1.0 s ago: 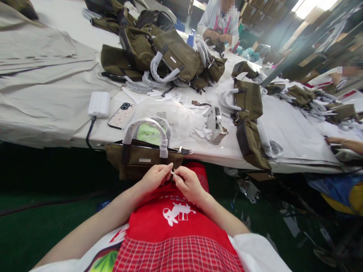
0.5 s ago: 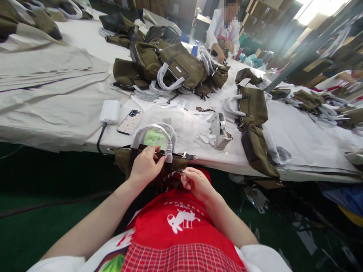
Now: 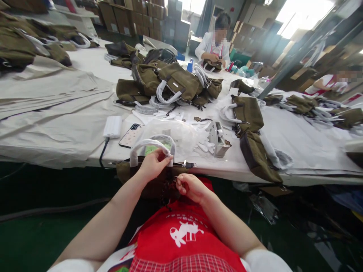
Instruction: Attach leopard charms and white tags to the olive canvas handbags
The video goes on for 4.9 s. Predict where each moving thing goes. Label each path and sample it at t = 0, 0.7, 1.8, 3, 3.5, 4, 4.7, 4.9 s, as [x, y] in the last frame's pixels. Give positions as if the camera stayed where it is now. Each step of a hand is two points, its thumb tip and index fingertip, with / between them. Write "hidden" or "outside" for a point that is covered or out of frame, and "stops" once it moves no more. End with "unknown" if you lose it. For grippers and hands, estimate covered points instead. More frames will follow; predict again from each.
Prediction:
leopard charm with clasp and cord: [169, 189] [172, 187] [168, 178] [165, 181] stops
olive canvas handbag with wrapped handles: [149, 177] [142, 182] [149, 177] [154, 179] [148, 178] [146, 178] stops
left hand: [172, 156]/[169, 157] [172, 166]/[167, 169] [162, 164]/[156, 165] [165, 175]/[160, 176] [154, 169]/[151, 170] [147, 174]/[146, 166] [163, 174]/[164, 168] [174, 181]/[176, 170]
right hand: [179, 179]/[180, 184] [167, 173]/[170, 180] [172, 170]/[169, 173] [208, 169]/[208, 172] [210, 168]/[208, 170] [218, 163]/[218, 161] [260, 167]/[254, 167] [244, 171]/[241, 172]

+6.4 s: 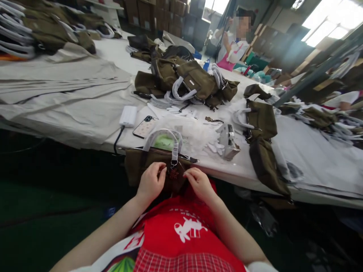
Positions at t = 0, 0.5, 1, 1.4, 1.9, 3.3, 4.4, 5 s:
left hand: [167, 170]/[168, 170] [176, 171]/[173, 170] [175, 172]/[174, 171] [174, 172]/[174, 170] [175, 169]/[175, 169] [171, 168]/[172, 167] stops
right hand: [185, 175]/[182, 179] [180, 170]/[176, 174] [185, 172]/[181, 173] [184, 174]/[180, 176] [181, 170]/[177, 173] [178, 167]/[174, 170] [177, 166]/[175, 171] [181, 168]/[179, 170]

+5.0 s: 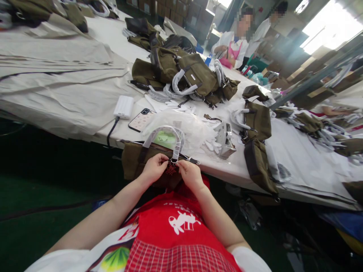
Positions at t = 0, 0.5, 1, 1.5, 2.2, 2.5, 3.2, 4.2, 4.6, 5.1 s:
leopard charm with clasp and cord: [171, 169] [172, 173] [170, 173] [177, 172] [176, 172] [171, 178] [169, 166] [169, 164] [161, 171] [165, 166]
left hand: [169, 162]/[168, 161] [172, 165]/[170, 164] [171, 164]/[170, 163] [175, 164]/[173, 167] [176, 166]/[171, 169] [171, 170]/[166, 173] [168, 165]/[167, 164] [170, 166]/[165, 169] [167, 171]/[161, 174] [165, 160]/[163, 168]
right hand: [179, 165]/[175, 167] [177, 164]/[174, 170] [174, 168]/[172, 168] [177, 164]/[174, 167] [176, 164]/[175, 166] [173, 171]/[168, 167] [176, 164]/[174, 168] [174, 161]/[171, 162] [169, 170]/[166, 170] [171, 165]/[170, 168]

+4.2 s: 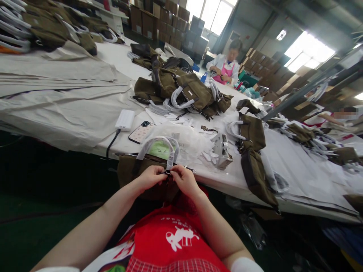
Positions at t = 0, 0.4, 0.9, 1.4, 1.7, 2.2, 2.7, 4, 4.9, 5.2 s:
leopard charm with clasp and cord: [167, 175] [159, 182] [163, 178] [165, 178] [164, 179] [164, 177] [164, 182] [171, 178] [169, 185] [171, 185]
left hand: [168, 177]/[163, 180] [165, 182]/[160, 186] [163, 171]/[161, 180] [167, 172]/[165, 178] [169, 169]/[165, 176] [162, 165]/[159, 168] [163, 178]/[162, 178] [168, 167]/[166, 169] [171, 178]/[171, 182] [172, 178]/[171, 183]
right hand: [172, 172]/[170, 173] [167, 181]/[164, 181] [169, 177]/[168, 180] [169, 175]/[168, 178] [169, 174]/[169, 176] [169, 177]/[170, 178] [168, 176]/[168, 178] [175, 176]/[175, 175] [172, 180]/[169, 181] [173, 180]/[169, 180]

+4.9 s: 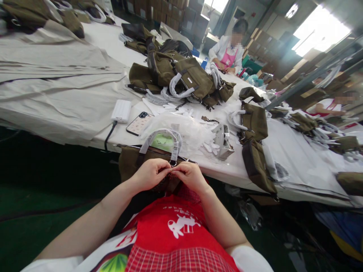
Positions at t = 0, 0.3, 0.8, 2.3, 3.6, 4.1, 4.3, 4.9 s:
leopard charm with clasp and cord: [170, 177] [171, 176] [172, 176] [171, 172] hidden hidden hidden [162, 167]
white tissue paper sheet: hidden hidden hidden hidden hidden [233, 108] [229, 111] [220, 187]
left hand: [172, 170]/[172, 174] [173, 169]/[172, 175] [172, 168]/[171, 168] [174, 167]/[168, 164] unknown
right hand: [173, 171]/[170, 172] [173, 171]/[170, 171] [173, 173]/[174, 171] [169, 166]/[171, 168] [220, 115]/[222, 114] [221, 118]/[223, 117] [227, 118]/[228, 117] [233, 149]/[228, 150]

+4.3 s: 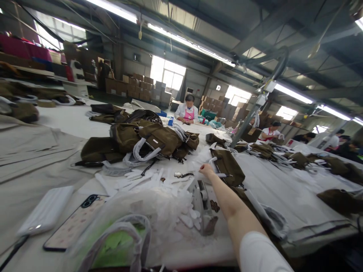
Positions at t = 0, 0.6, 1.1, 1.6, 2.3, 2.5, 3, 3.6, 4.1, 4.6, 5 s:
white tissue paper sheet: [200, 162] outside outside outside outside outside outside outside outside outside outside
right hand: [200, 171]/[201, 169] [209, 247]/[205, 245] outside outside outside outside outside outside outside outside outside

